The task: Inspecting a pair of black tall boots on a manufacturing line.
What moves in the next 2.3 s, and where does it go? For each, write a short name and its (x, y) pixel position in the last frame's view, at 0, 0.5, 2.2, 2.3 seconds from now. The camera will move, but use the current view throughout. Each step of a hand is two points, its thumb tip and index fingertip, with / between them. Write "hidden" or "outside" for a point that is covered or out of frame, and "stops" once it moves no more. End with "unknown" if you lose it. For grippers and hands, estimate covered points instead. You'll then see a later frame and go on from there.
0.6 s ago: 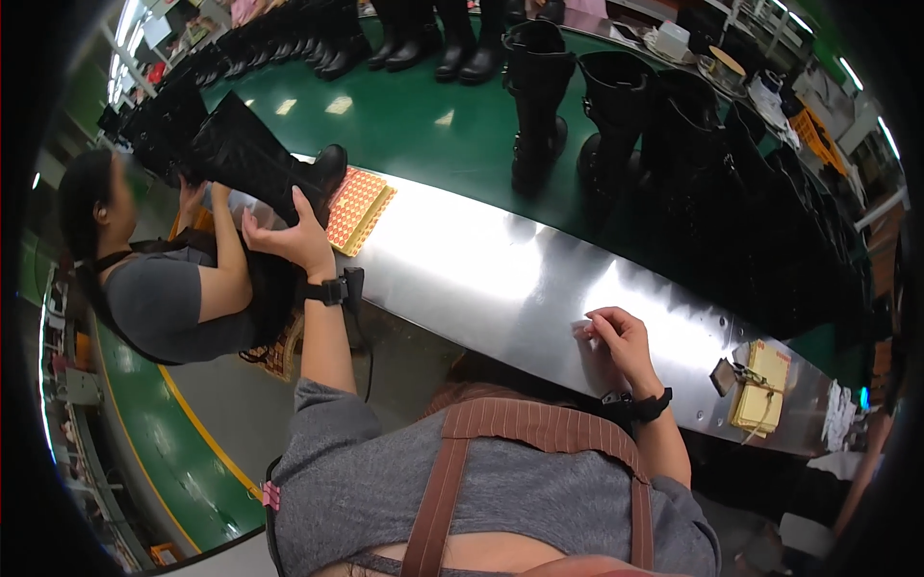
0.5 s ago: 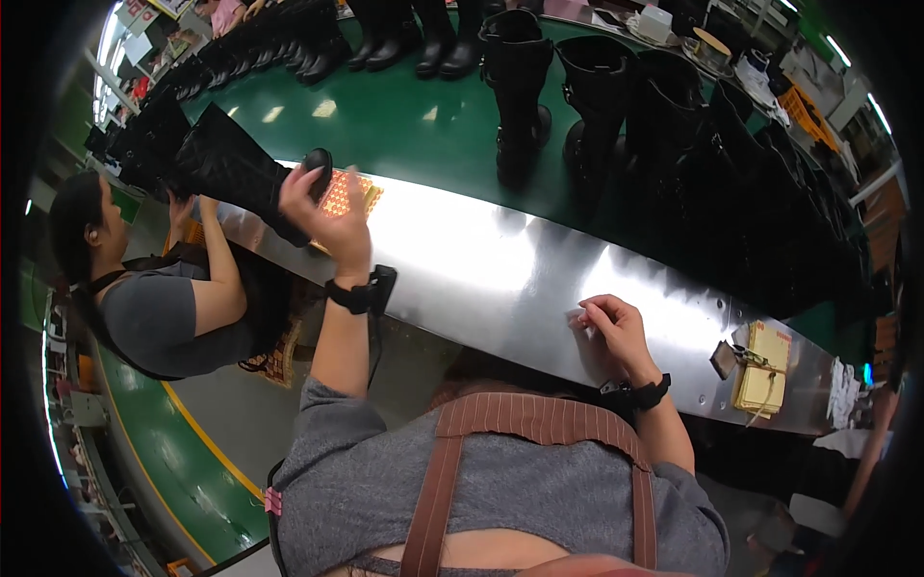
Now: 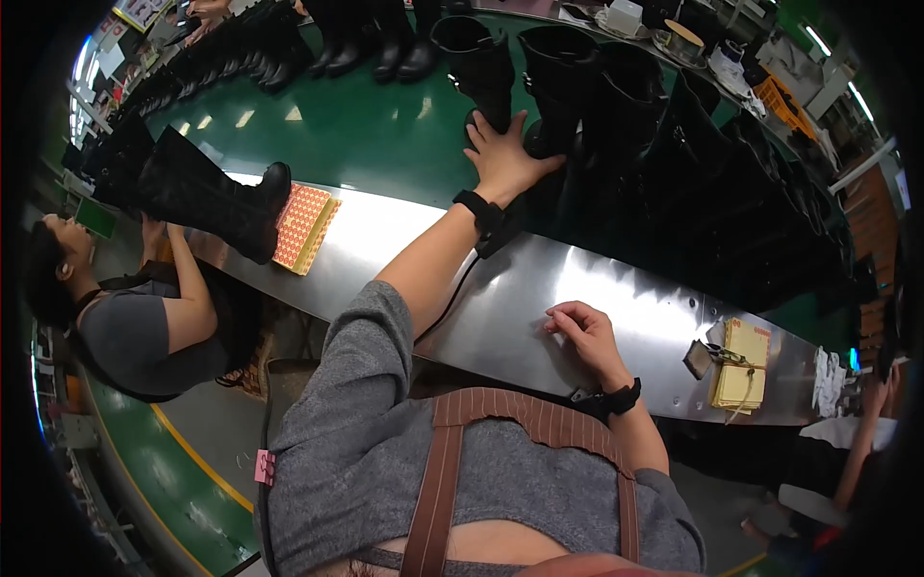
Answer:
pair of black tall boots: (520, 87) (507, 103) (341, 144) (336, 150)
left hand: (562, 164)/(515, 113) (516, 168)/(495, 111) (384, 183)/(376, 193) (373, 188)/(366, 203)

